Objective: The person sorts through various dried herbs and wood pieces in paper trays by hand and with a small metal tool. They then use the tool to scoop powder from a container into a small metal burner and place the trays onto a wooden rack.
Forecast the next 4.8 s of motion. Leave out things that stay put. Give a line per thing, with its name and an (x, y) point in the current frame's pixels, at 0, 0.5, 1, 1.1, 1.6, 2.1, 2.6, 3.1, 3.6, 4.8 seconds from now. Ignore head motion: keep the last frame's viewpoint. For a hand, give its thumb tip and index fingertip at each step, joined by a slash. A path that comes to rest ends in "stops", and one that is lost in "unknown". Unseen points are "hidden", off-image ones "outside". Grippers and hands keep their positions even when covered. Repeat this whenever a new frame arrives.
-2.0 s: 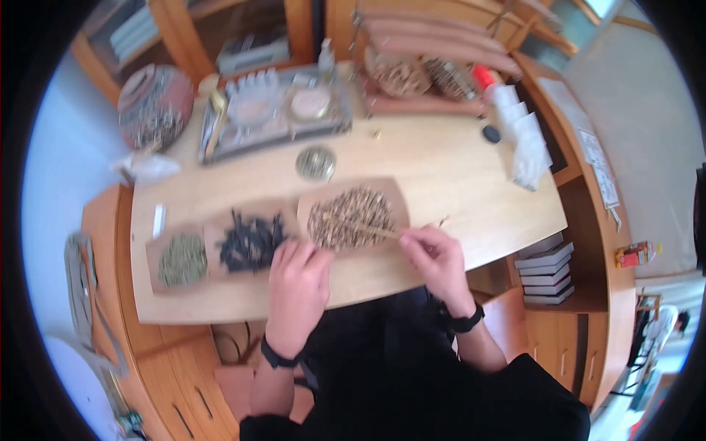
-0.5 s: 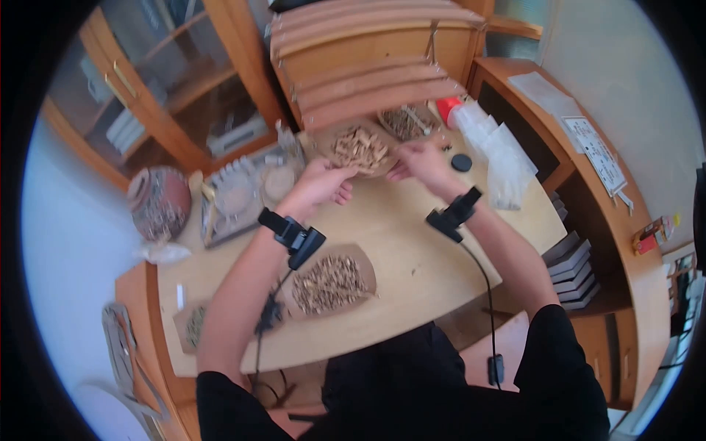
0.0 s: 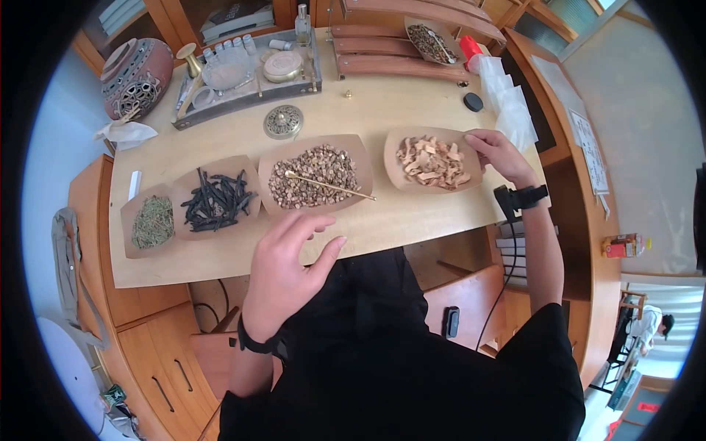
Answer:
handful of tan wood chips: hidden hidden hidden hidden hidden (429, 165) (427, 154) (446, 142) (424, 162) (406, 157)
left hand: (340, 241)/(329, 224) (318, 275)/(313, 261) (324, 278)/(320, 266) (325, 264)/(320, 253) (403, 181)/(412, 152) (409, 168)/(418, 151) (414, 142)/(417, 136) (381, 116)/(429, 130) (374, 136)/(433, 130) (356, 137)/(412, 133)
right hand: (467, 137)/(462, 146) (433, 155)/(436, 145) (419, 175)/(412, 145) (427, 174)/(423, 141) (439, 192)/(430, 150) (435, 178)/(432, 155) (438, 161)/(436, 148) (454, 149)/(450, 133) (440, 162)/(433, 138) (490, 176)/(475, 180)

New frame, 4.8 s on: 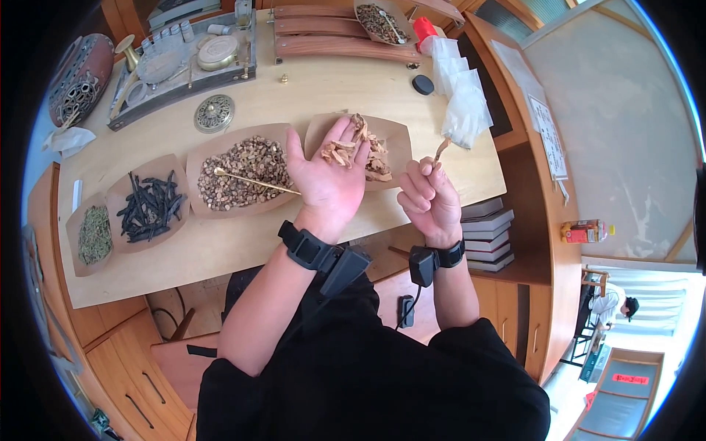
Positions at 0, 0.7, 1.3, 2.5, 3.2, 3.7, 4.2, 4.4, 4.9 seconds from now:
paper tray of mixed brown herbs: (382, 22) (382, 22) (382, 22) (407, 27) (452, 160) (440, 148) stops
small silver spoon: (392, 24) (392, 24) (392, 24) (409, 26) (455, 149) (438, 138) (444, 137) stops
left hand: (287, 127)/(351, 119) (320, 133)/(339, 123) (358, 120)/(362, 109) (343, 206)/(345, 177) (341, 192)/(340, 187) (344, 194)/(340, 188) (343, 213)/(338, 195) (286, 223)/(281, 206) (205, 263)/(198, 253)
right hand: (439, 165)/(421, 171) (444, 170)/(424, 176) (400, 157)/(403, 155) (432, 40)/(425, 43) (478, 132)/(471, 137) (459, 126)/(461, 129) (463, 143)/(463, 137) (463, 144)/(462, 137) (467, 145)/(469, 141)

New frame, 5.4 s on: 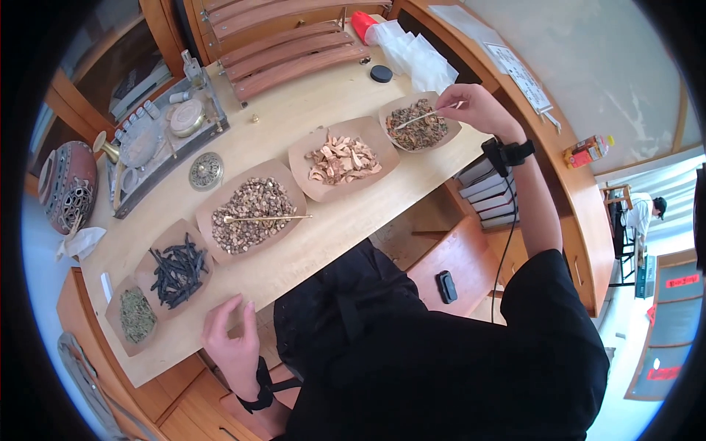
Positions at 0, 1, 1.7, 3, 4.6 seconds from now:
small silver spoon: (424, 116) (452, 132) (448, 129) (448, 126) (451, 124)
right hand: (441, 111)/(440, 108) (466, 126)/(457, 130) (455, 125)/(447, 136) (457, 127)/(453, 132) (461, 125)/(449, 132)

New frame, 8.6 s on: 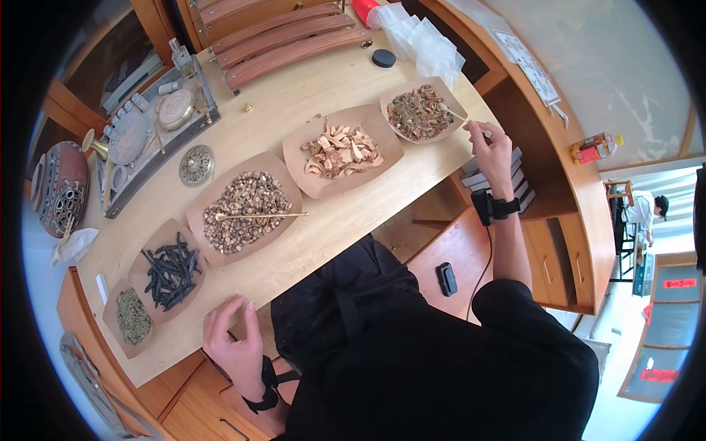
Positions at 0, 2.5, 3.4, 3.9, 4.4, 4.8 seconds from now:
small silver spoon: (461, 119) (438, 121) (441, 125) (455, 119) (446, 132) (462, 119)
right hand: (471, 123)/(467, 126) (450, 126)/(443, 128) (452, 128)/(444, 134) (465, 122)/(458, 130) (458, 136)/(456, 137) (470, 123)/(465, 127)

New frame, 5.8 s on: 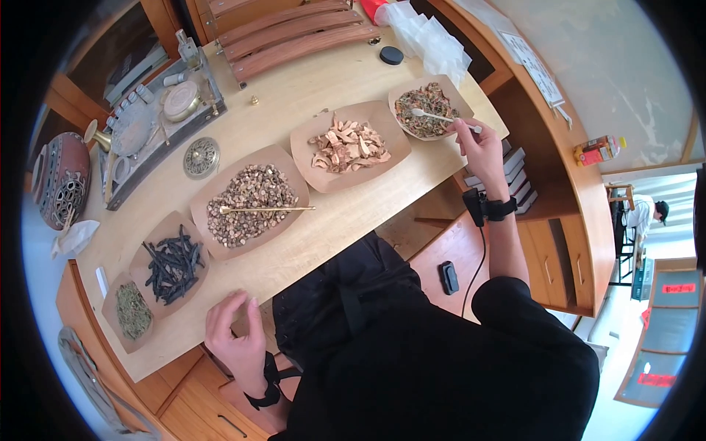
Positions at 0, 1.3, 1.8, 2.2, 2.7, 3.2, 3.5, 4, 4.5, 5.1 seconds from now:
small silver spoon: (446, 119) (451, 106) (472, 112) (474, 122) (475, 120) (445, 118) (437, 126) (428, 127) stops
right hand: (455, 122)/(448, 128) (464, 105)/(453, 115) (484, 114)/(473, 123) (488, 123)/(477, 132) (484, 124)/(474, 132) (469, 120)/(453, 144) (462, 130)/(457, 160) (430, 166)/(425, 188) (432, 163)/(408, 166) (429, 169)/(404, 173)

